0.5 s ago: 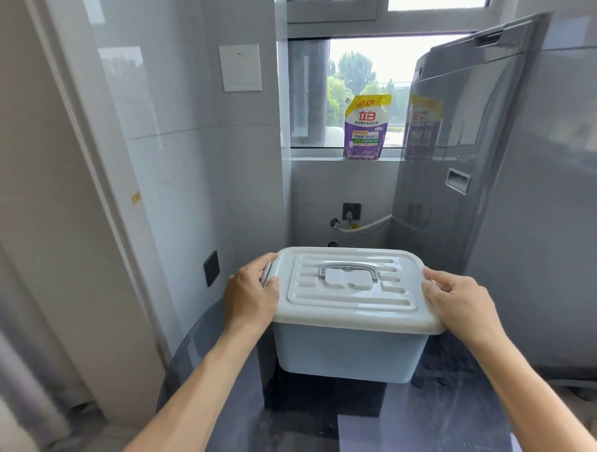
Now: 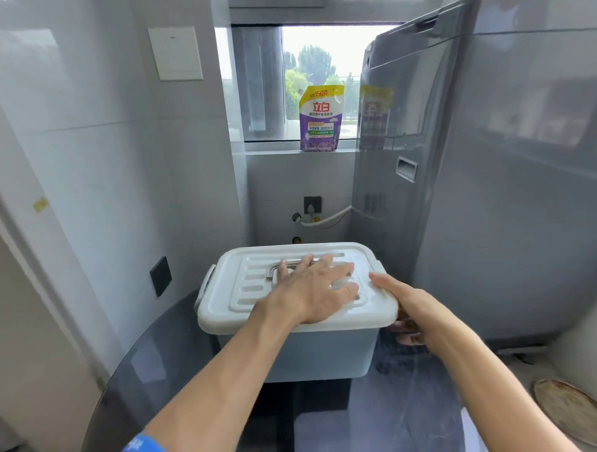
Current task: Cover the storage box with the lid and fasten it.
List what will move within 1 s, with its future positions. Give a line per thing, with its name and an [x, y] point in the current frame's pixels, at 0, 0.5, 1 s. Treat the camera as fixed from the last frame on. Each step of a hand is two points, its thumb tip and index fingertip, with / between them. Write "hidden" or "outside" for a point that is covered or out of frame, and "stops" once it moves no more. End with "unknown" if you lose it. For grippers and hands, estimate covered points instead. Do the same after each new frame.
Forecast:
left hand: [354, 283]/[352, 264] [356, 283]/[352, 262] [309, 296]/[307, 285]
right hand: [367, 278]/[378, 306] [378, 274]/[399, 290] [377, 278]/[377, 276]

